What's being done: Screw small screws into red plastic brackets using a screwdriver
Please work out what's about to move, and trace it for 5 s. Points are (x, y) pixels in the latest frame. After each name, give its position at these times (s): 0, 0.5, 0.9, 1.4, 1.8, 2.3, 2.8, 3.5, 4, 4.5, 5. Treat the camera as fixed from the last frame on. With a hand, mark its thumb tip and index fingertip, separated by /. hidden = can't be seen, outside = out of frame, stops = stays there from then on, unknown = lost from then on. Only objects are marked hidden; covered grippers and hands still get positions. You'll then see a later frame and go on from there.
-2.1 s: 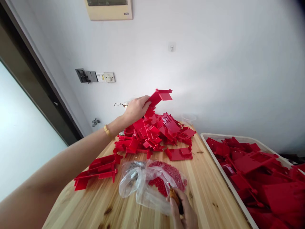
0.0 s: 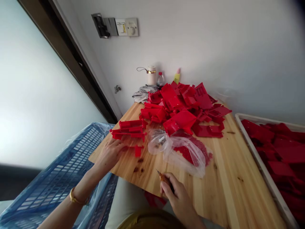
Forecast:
small screwdriver with amber and black handle: (166, 182) (189, 174) (196, 174) (192, 172) (188, 173) (187, 174) (186, 172) (188, 173) (183, 169) (173, 163) (174, 163)
red plastic bracket: (129, 146) (128, 134) stops
left hand: (123, 146)/(128, 146) (150, 143)/(153, 139) (182, 149)/(183, 153) (185, 156)/(183, 155) (181, 159)/(180, 158) (182, 163)/(182, 161) (183, 166)/(183, 164) (158, 146)/(162, 144) (161, 143)/(163, 144) (168, 149)/(168, 151) (168, 151)/(168, 152)
right hand: (161, 181)/(158, 182) (187, 174)/(183, 171) (195, 174)/(190, 171) (190, 172)/(187, 166) (185, 173)/(183, 167) (185, 174)/(182, 168) (185, 174)/(181, 170) (189, 170)/(184, 172) (182, 170)/(178, 171) (171, 163)/(169, 158) (173, 164)/(170, 157)

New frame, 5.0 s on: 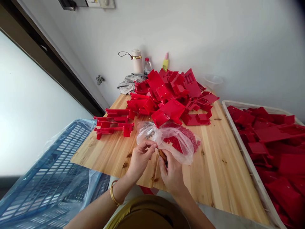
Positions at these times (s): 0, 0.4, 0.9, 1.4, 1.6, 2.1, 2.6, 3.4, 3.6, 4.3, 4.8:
small screwdriver with amber and black handle: (163, 156) (172, 155) (178, 148) (168, 145) (168, 148) (154, 152) (149, 176) (185, 167) (183, 165) (172, 160) (169, 159)
red plastic bracket: (169, 113) (169, 113) (171, 110) (162, 127) (163, 132) (153, 134) (109, 147) (109, 137) stops
left hand: (156, 145)/(157, 146) (158, 132)/(160, 125) (163, 118)/(163, 112) (158, 138)/(161, 129) (154, 142)/(159, 133) (145, 147)/(148, 139) (96, 150)/(104, 146) (166, 143)/(168, 146) (165, 142)/(167, 146) (164, 148)/(165, 149) (165, 153)/(166, 153)
right hand: (162, 158)/(159, 151) (170, 154)/(168, 148) (176, 149)/(173, 144) (166, 145)/(164, 139) (166, 148)/(163, 141) (151, 149)/(151, 153) (145, 178)/(143, 182) (183, 168)/(179, 165) (182, 166)/(178, 164) (170, 161)/(168, 154) (167, 159)/(164, 161)

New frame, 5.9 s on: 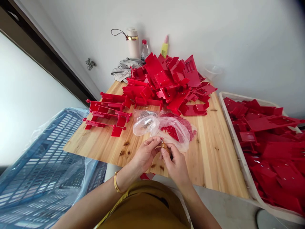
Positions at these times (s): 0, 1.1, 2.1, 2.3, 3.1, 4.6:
small screwdriver with amber and black handle: (165, 148) (171, 160) (168, 155) (170, 152) (166, 147) (161, 141)
left hand: (161, 139)/(162, 142) (160, 153)/(161, 153) (153, 143)/(157, 142) (148, 131)/(151, 128) (147, 127)/(149, 127) (155, 134)/(155, 136)
right hand: (163, 149)/(161, 149) (168, 162)/(164, 156) (167, 157)/(163, 150) (166, 152)/(164, 147) (163, 147)/(161, 144) (158, 143)/(156, 138)

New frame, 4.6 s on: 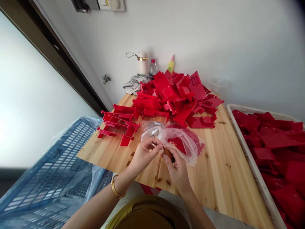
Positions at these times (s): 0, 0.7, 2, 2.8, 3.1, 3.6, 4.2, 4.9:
small screwdriver with amber and black handle: (168, 153) (181, 155) (166, 153) (153, 166) (151, 176) (167, 175) (192, 169) (179, 161)
red plastic bracket: (163, 85) (172, 80) (156, 142) (156, 143) (105, 118) (121, 112) stops
left hand: (163, 146)/(162, 147) (164, 82)/(174, 83) (150, 149)/(153, 141) (141, 149)/(145, 145) (94, 129)/(99, 123) (115, 118)/(123, 110) (173, 142)/(173, 146) (173, 147)/(173, 149)
right hand: (165, 155)/(163, 149) (179, 156)/(174, 151) (164, 153)/(161, 148) (150, 162)/(151, 169) (145, 178)/(146, 185) (163, 175)/(161, 177) (189, 169)/(184, 168) (176, 161)/(173, 154)

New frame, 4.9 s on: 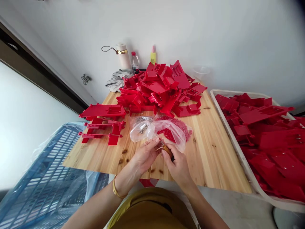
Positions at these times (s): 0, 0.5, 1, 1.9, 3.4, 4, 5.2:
small screwdriver with amber and black handle: (167, 150) (170, 146) (165, 147) (161, 148) (156, 148) (176, 143) (165, 141)
red plastic bracket: hidden hidden hidden (168, 105) (168, 105) (175, 103) (156, 131)
left hand: (160, 138)/(160, 140) (145, 135)/(148, 134) (142, 130)/(144, 130) (143, 131)/(145, 131) (149, 138)/(151, 139) (173, 107)/(171, 104) (147, 135)/(149, 141)
right hand: (165, 151)/(161, 144) (165, 147)/(163, 145) (162, 148)/(160, 146) (158, 149)/(156, 150) (154, 149)/(151, 146) (173, 144)/(169, 142) (163, 141)/(160, 136)

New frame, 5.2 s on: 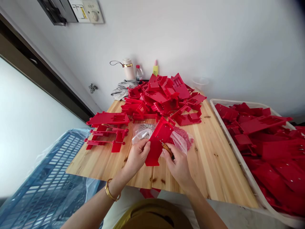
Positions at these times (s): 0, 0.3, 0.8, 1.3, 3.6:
small screwdriver with amber and black handle: (167, 149) (167, 150) (162, 148) (143, 175) hidden
red plastic bracket: (159, 139) (159, 138) (158, 139) (120, 139) hidden
stack of red plastic brackets: (109, 128) (109, 128) (109, 128) (109, 128) (63, 144)
left hand: (150, 142)/(152, 149) (152, 146)/(154, 142) (150, 147)/(153, 144) (113, 151)/(115, 146) unknown
right hand: (165, 149)/(163, 144) (165, 150)/(162, 144) (164, 148)/(161, 146) (141, 176)/(143, 183) (21, 135)/(48, 132)

